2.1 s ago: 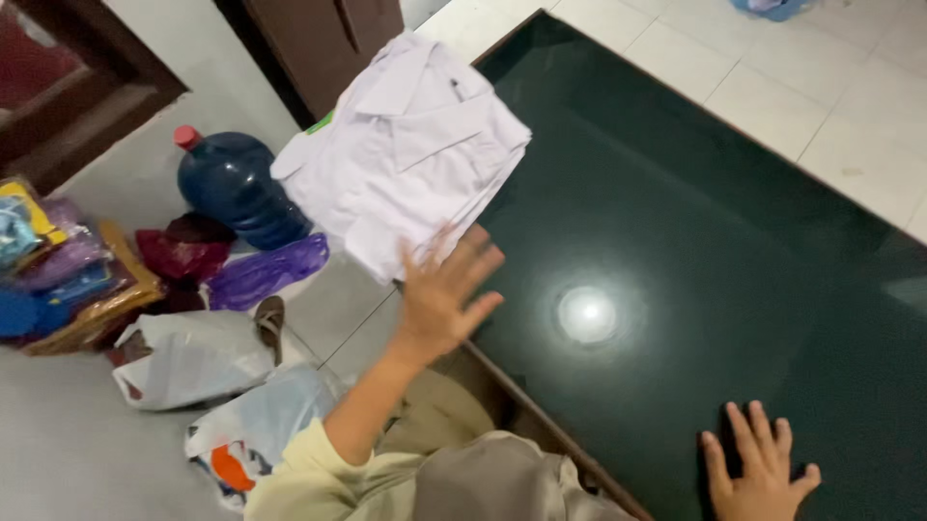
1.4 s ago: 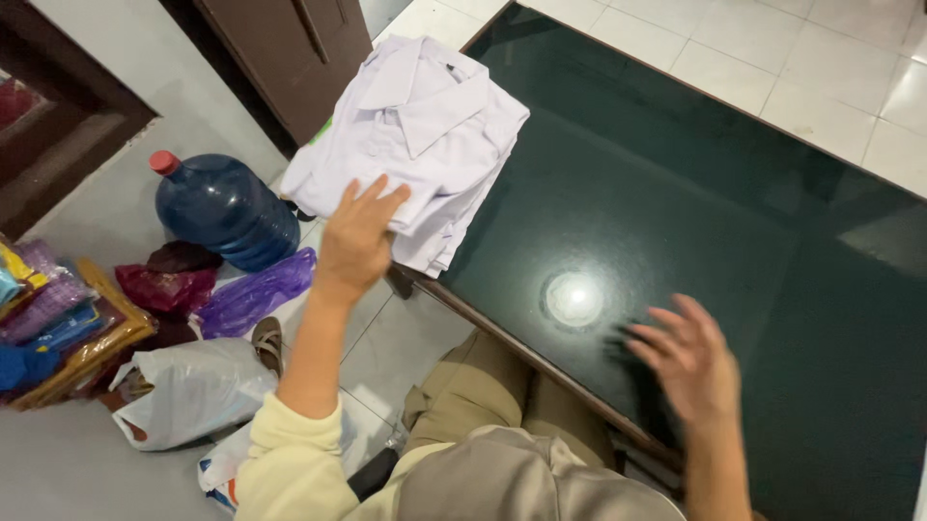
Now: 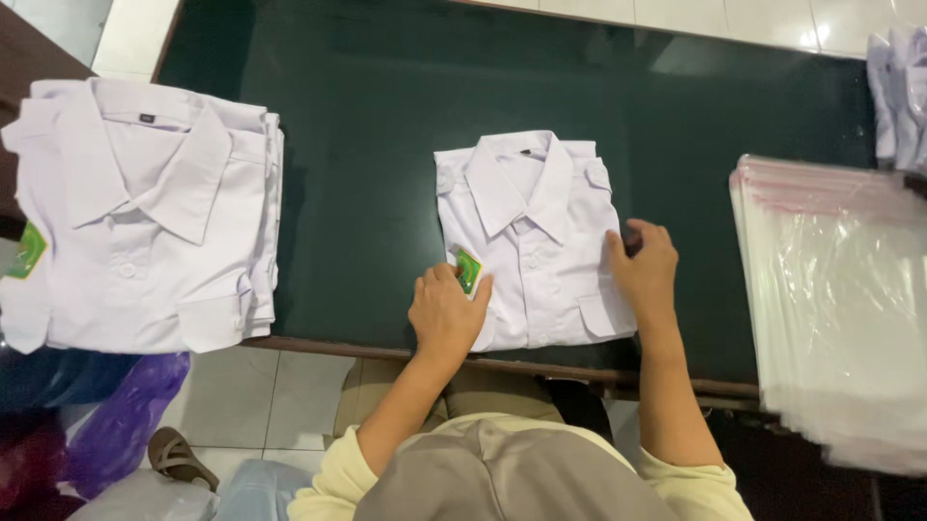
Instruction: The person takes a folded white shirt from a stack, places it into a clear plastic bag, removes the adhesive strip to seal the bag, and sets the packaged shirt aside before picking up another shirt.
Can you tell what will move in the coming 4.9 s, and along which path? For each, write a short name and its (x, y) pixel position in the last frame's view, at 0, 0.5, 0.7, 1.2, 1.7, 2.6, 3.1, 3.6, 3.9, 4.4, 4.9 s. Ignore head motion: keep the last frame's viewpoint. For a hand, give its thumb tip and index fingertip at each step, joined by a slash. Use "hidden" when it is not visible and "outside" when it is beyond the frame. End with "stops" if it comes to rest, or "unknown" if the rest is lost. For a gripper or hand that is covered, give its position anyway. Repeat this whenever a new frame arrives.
folded white shirt with green badge: (533, 246) (529, 257) (533, 256) (529, 253) (531, 251) (541, 253) (545, 249) (549, 243) (548, 237) (562, 236) (561, 237)
clear plastic bag: (847, 304) (847, 304) (847, 304) (847, 304) (847, 304) (847, 304) (831, 293) (861, 294) (668, 232) (421, 205) (413, 207)
left hand: (492, 289)/(456, 288) (453, 214)/(435, 234) (457, 205)/(438, 215) (450, 196)/(438, 208) (552, 280)/(518, 218) (539, 274)/(513, 215) (562, 338)/(556, 273) (579, 327)/(566, 264) (533, 281)/(541, 246) (396, 270)/(378, 248) (486, 321)/(494, 288)
right hand: (614, 243)/(631, 235) (579, 187)/(608, 194) (590, 189)/(605, 198) (600, 181)/(602, 191) (595, 182)/(604, 179) (835, 313)/(863, 319) (845, 323)/(847, 328) (896, 304)/(900, 283) (594, 257)/(599, 264) (535, 300)/(537, 264) (555, 330)/(562, 275)

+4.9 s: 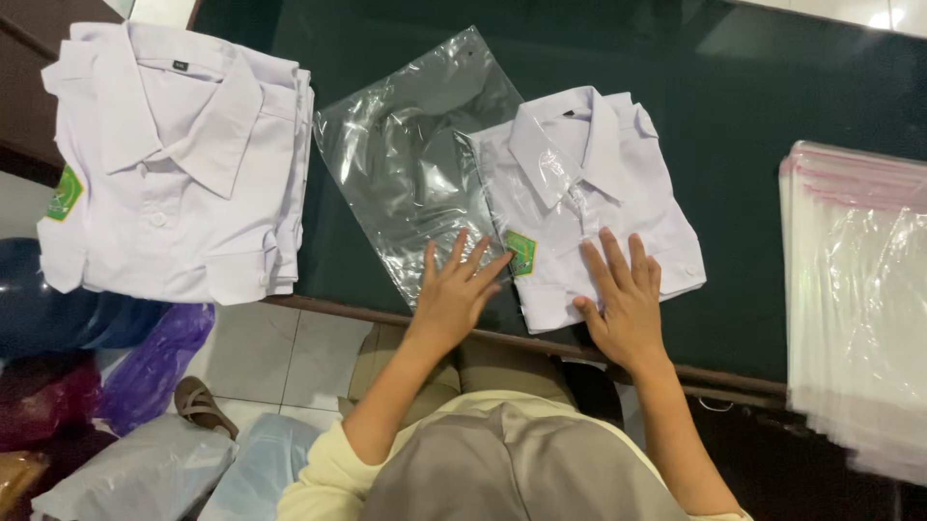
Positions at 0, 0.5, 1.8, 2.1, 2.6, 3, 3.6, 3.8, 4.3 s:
folded white shirt with green badge: (587, 211) (587, 211) (610, 270) (619, 281) (653, 291) (664, 293) (664, 300) (676, 299) (670, 305)
clear plastic bag: (437, 171) (448, 181) (447, 160) stops
left hand: (503, 295)/(514, 262) (494, 279)/(487, 267) (507, 267)/(479, 218) (514, 266)/(473, 215) (610, 285)/(567, 254) (626, 266)/(581, 264) (647, 270)/(588, 235) (648, 267)/(613, 226) (662, 263)/(629, 250)
right hand: (574, 310)/(586, 254) (566, 339)/(573, 276) (629, 247)/(699, 220) (657, 265)/(678, 277) (679, 267)/(727, 272) (686, 279)/(720, 290) (679, 285)/(727, 283) (687, 284)/(748, 275) (606, 320)/(669, 256)

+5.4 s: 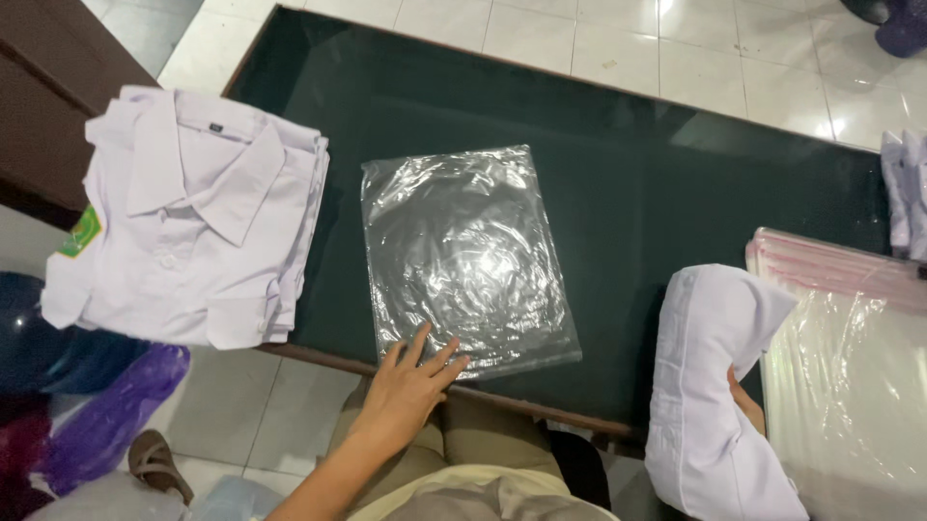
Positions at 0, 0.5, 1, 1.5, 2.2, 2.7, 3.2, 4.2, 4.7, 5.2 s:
folded white shirt with green badge: (710, 391) (699, 396) (694, 398) (604, 448) (600, 436) (604, 433) (607, 431) (597, 382) (619, 395) (656, 400)
clear plastic bag: (466, 263) (490, 272) (496, 262) (476, 259) (462, 293) (459, 305) (483, 297) (651, 298) (707, 312) (733, 348)
left hand: (439, 399)/(466, 364) (468, 379)/(477, 370) (474, 351)/(489, 336) (504, 339)/(509, 327) (529, 360)/(534, 337) (545, 387)/(556, 369) (581, 393)/(602, 380) outside (632, 442)/(587, 346) (636, 459)/(609, 359)
right hand: (738, 383)/(696, 377) (720, 379)/(692, 375) (708, 386)/(689, 377) (608, 438)/(601, 420) (592, 436)/(593, 400) (576, 427)/(576, 398) (575, 425)/(580, 417) (610, 402)/(616, 389) (630, 408)/(635, 399) (677, 427)/(640, 394)

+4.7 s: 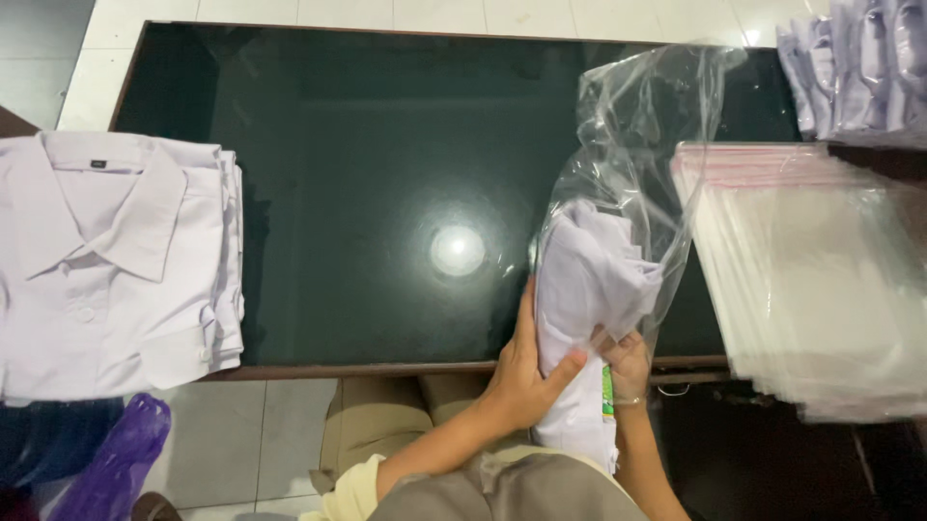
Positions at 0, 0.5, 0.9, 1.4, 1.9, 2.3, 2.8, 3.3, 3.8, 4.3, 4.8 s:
folded white shirt with green badge: (584, 330) (616, 325) (651, 314) (642, 302) (571, 285) (572, 289) (572, 292) (569, 296) (535, 290) (527, 265) (532, 254)
clear plastic bag: (623, 224) (649, 251) (665, 313) (659, 309) (578, 292) (582, 294) (576, 295) (574, 300) (536, 294) (527, 272) (532, 261)
left hand: (584, 364)/(529, 288) (588, 378)/(550, 293) (608, 436)/(579, 337) (569, 401)/(562, 326) (500, 333)/(496, 301) (527, 345)/(505, 309) (533, 357)/(506, 324) (527, 356)/(518, 338) (471, 310)/(451, 292) (521, 394)/(508, 345) (539, 419)/(547, 415)
right hand: (596, 339)/(599, 330) (639, 344)/(602, 324) (656, 355)/(596, 336) (654, 301)/(642, 299) (534, 265)/(555, 249) (604, 264)/(633, 222) (612, 289)/(604, 244) (508, 333)/(504, 276) (530, 410)/(517, 344) (516, 369)/(512, 321) (519, 370)/(516, 324)

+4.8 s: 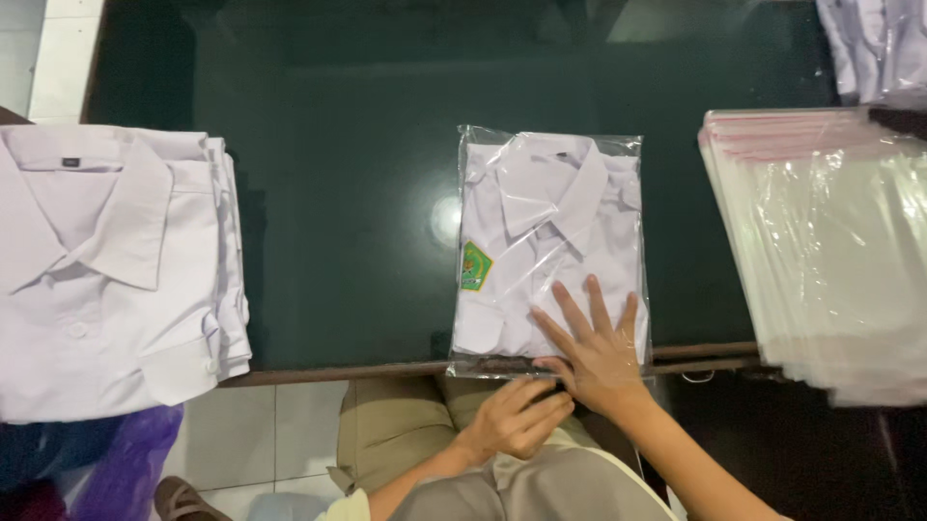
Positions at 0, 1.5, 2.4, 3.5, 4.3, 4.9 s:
folded white shirt with green badge: (550, 246) (545, 208) (547, 212) (559, 241) (505, 357) (415, 235)
clear plastic bag: (550, 253) (545, 214) (547, 222) (560, 250) (510, 373) (421, 238)
left hand: (561, 422)/(569, 416) (577, 374)/(553, 327) (558, 380)/(543, 340) (475, 398)/(484, 363) (428, 460)/(442, 391) (491, 350)/(462, 289)
right hand: (537, 366)/(533, 320) (576, 313)/(546, 279) (584, 328)/(564, 289) (533, 392)/(549, 339) (646, 438)/(592, 440) (502, 415)/(489, 372)

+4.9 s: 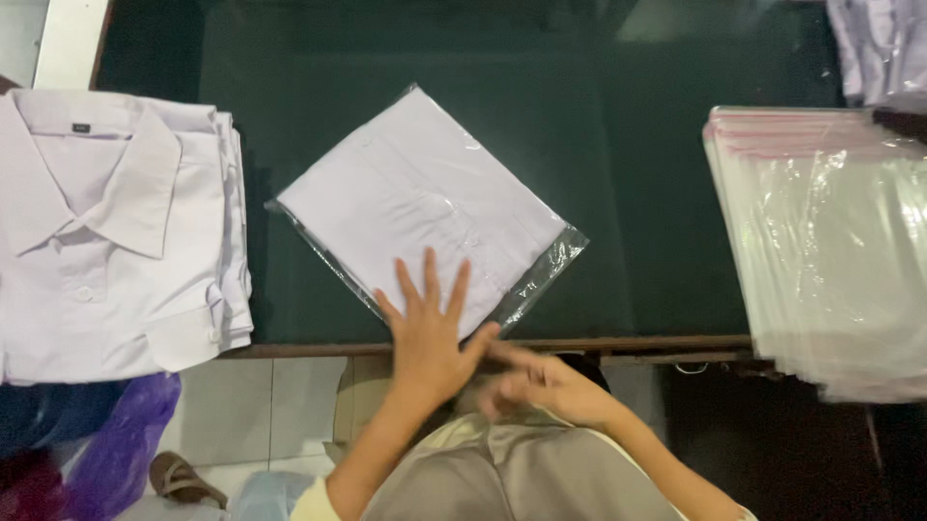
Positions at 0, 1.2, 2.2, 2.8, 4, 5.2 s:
folded white shirt with green badge: (422, 210) (426, 181) (425, 186) (422, 186) (425, 187) (414, 187)
clear plastic bag: (427, 214) (428, 195) (428, 197) (424, 196) (425, 190) (416, 188)
left hand: (493, 327)/(467, 265) (407, 357)/(406, 346) (452, 315)/(452, 306) (460, 304)/(463, 294) (478, 273)/(462, 281) (480, 272)/(458, 283)
right hand: (502, 390)/(490, 350) (559, 273)/(533, 270) (553, 277)/(548, 279) (538, 281)/(539, 292) (528, 257)/(532, 255) (493, 292)/(477, 249)

